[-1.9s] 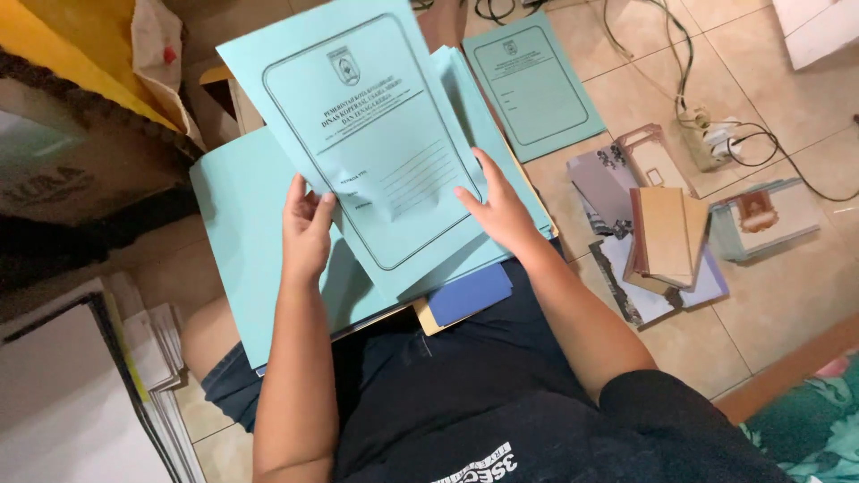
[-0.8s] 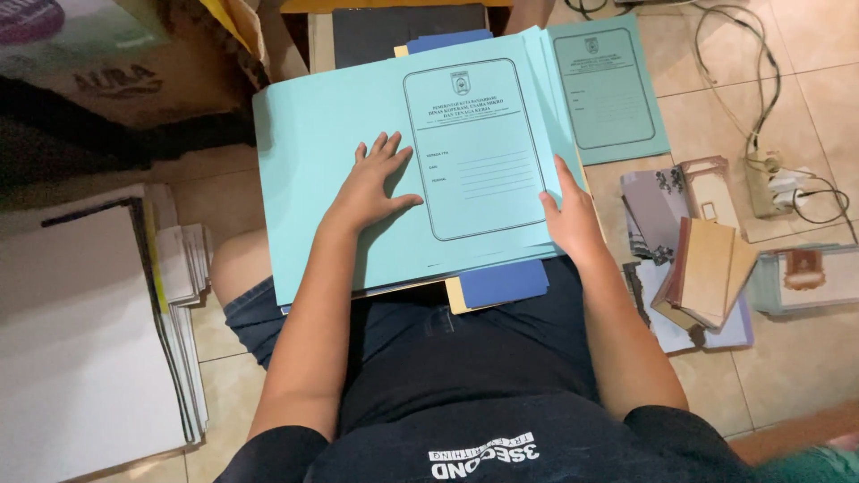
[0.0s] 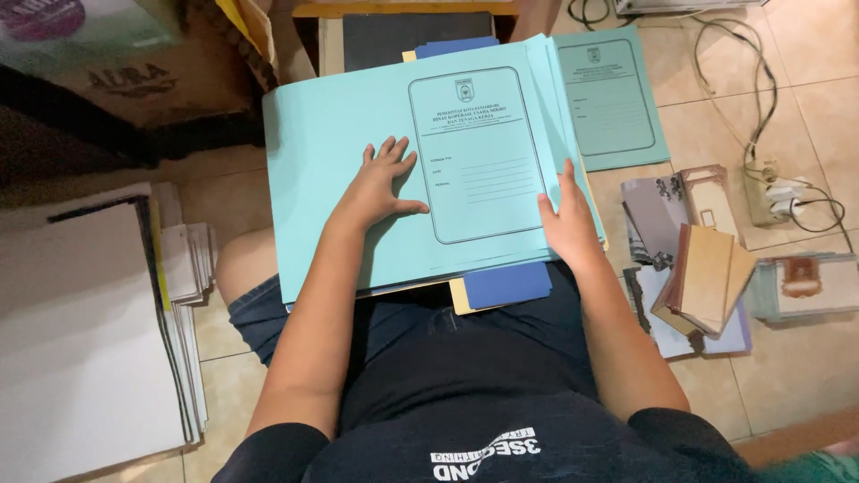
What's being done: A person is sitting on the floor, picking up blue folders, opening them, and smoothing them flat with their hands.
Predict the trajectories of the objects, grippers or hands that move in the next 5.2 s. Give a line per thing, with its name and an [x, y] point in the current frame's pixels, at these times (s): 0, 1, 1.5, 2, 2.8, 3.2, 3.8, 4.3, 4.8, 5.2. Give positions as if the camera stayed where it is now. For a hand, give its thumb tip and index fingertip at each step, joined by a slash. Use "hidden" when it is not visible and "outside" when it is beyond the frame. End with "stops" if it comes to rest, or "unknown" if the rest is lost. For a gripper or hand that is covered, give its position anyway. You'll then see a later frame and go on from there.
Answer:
light blue printed folder: [470, 153] [476, 155] [477, 155] [469, 154] [466, 156] [467, 156] [461, 141] [458, 144] [463, 145] [445, 159]
left hand: [431, 214]/[415, 155] [434, 213]/[419, 155] [435, 212]/[420, 154] [435, 212]/[420, 155] [434, 214]/[419, 155] [434, 213]/[419, 156] [465, 191]/[474, 187] [492, 214]/[486, 209] [480, 211]/[486, 211] [335, 220]/[341, 212]
right hand: [544, 195]/[569, 166] [560, 179]/[559, 167] [556, 187]/[562, 167] [537, 176]/[538, 159] [493, 218]/[517, 160] [503, 214]/[516, 170] [499, 232]/[505, 194] [485, 237]/[523, 165] [516, 218]/[561, 164] [557, 204]/[565, 173]

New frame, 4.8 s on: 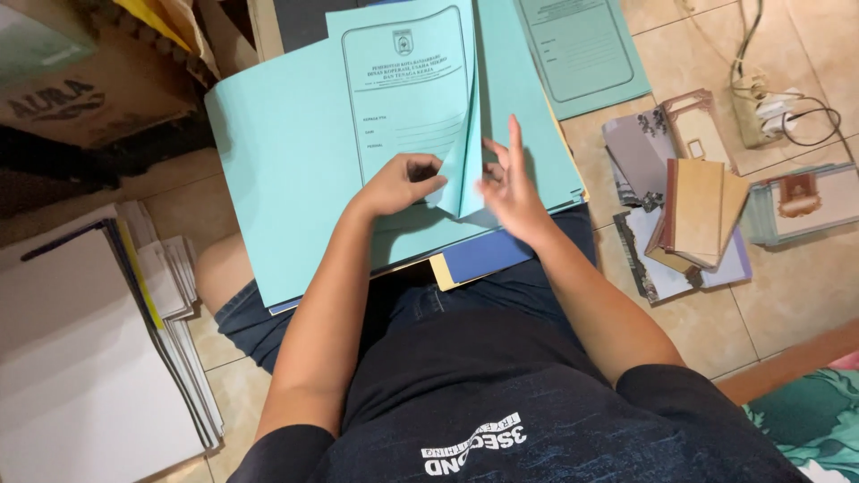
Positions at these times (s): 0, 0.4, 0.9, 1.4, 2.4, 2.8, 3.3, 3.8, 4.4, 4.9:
light blue printed folder: [409, 114] [394, 132] [357, 155] [364, 147] [368, 148] [367, 147] [363, 150] [371, 153] stops
left hand: [442, 182]/[448, 181] [290, 218]/[295, 208] [248, 268]/[233, 258] [318, 198]/[299, 184] [393, 149]/[371, 113] [390, 149]/[363, 116] [395, 149]/[359, 113] stops
right hand: [478, 183]/[516, 118] [522, 160]/[526, 125] [500, 168]/[504, 132] [504, 161]/[511, 123] [524, 146]/[520, 125] [444, 123]/[458, 81] [436, 64]/[448, 19] [458, 124]/[476, 84] [434, 63]/[457, 26] [453, 119]/[477, 79]

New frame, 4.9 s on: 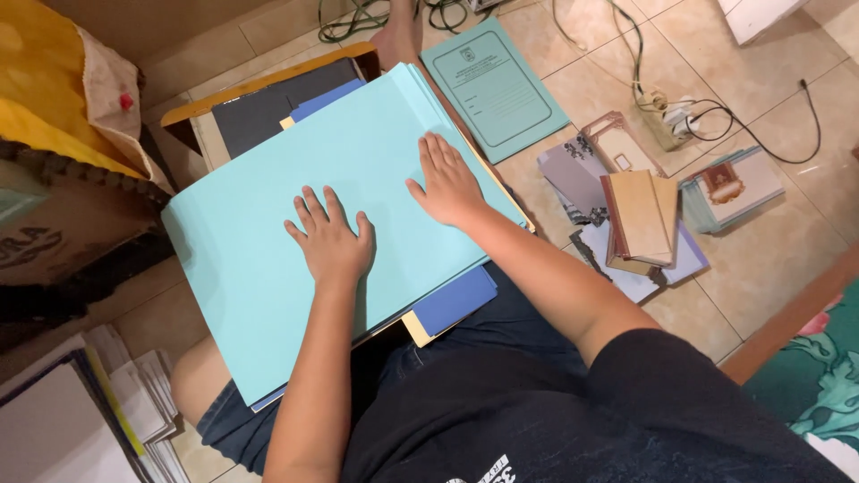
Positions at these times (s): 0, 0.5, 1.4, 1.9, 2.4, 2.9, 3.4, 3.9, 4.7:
left hand: [361, 215]/[327, 192] [363, 214]/[329, 191] [346, 186]/[304, 166] [346, 204]/[308, 179] [345, 204]/[307, 182] [340, 205]/[301, 179] [344, 203]/[306, 180] [342, 202]/[304, 181] [338, 209]/[307, 182]
right hand: [409, 182]/[424, 143] [397, 151]/[409, 115] [388, 157]/[403, 116] [371, 157]/[393, 113] [405, 208]/[423, 164] [376, 132]/[395, 92] [386, 153]/[407, 115] [418, 213]/[434, 169] [399, 162]/[418, 125]

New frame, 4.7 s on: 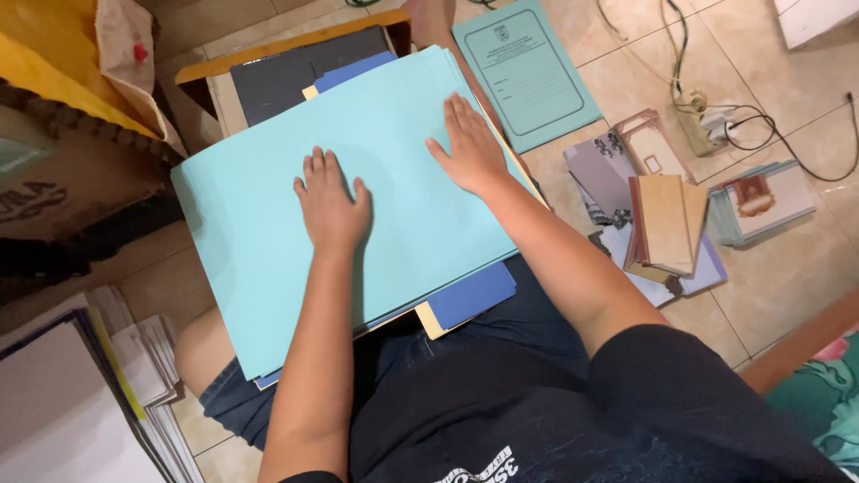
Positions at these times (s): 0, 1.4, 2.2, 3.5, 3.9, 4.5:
light blue printed folder: [526, 74] [526, 74] [530, 70] [572, 64] [569, 81] [565, 98]
left hand: [361, 186]/[330, 155] [368, 172]/[342, 146] stops
right hand: [427, 142]/[448, 105] [526, 137]/[510, 126] [519, 146]/[525, 139] [661, 12]/[660, 21] unknown

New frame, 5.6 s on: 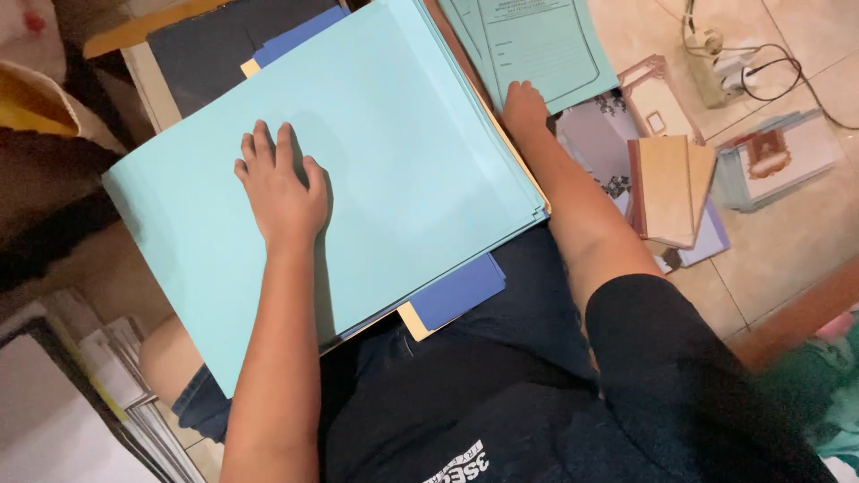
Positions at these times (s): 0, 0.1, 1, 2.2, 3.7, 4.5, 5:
light blue printed folder: [542, 46] [544, 46] [543, 43] [342, 180] [381, 162] [381, 163] [356, 147]
left hand: [308, 161]/[287, 129] [307, 162]/[286, 130] [308, 162]/[286, 130] [319, 239]/[294, 197] [344, 229]/[306, 182] [347, 226]/[309, 181] [321, 215]/[312, 179]
right hand: [510, 107]/[516, 97] [511, 103]/[516, 99] [507, 116]/[520, 108] [456, 202]/[466, 166] [476, 173]/[481, 138] [469, 178]/[465, 152] [365, 221]/[351, 184]

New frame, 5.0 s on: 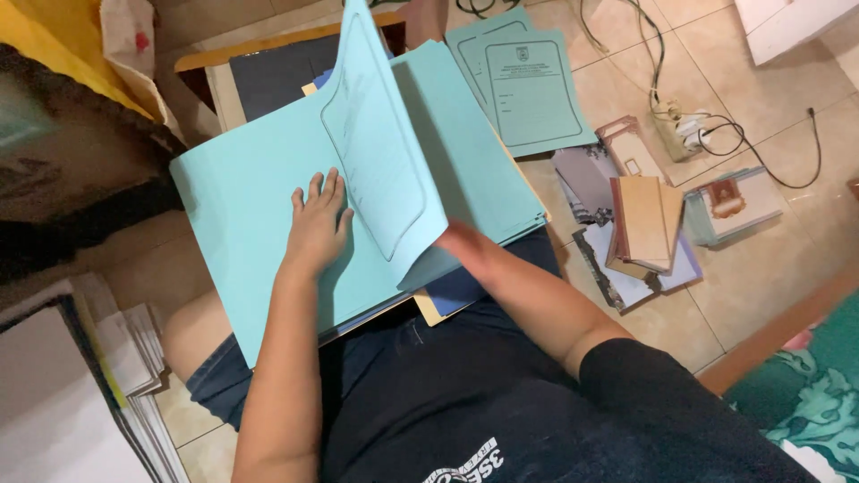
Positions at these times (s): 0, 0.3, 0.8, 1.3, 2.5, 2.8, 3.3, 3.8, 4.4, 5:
light blue printed folder: [384, 154] [337, 198] [356, 201] [354, 189] [360, 193] [351, 196] stops
left hand: [347, 210]/[342, 180] [217, 227]/[236, 200] [345, 202]/[334, 174] [322, 127]/[302, 103] [345, 153]/[324, 128] [347, 154]/[323, 129] [354, 154]/[323, 129] [351, 156]/[317, 127] [353, 155]/[319, 126] [359, 149]/[325, 126]
right hand: [386, 217]/[374, 188] [363, 241]/[344, 202] [372, 212]/[350, 186] [386, 199]/[376, 165] [452, 175]/[451, 144] [463, 178]/[483, 152] [455, 197]/[459, 155] [403, 90]/[409, 56] [437, 172]/[447, 129] [430, 153]/[442, 114]

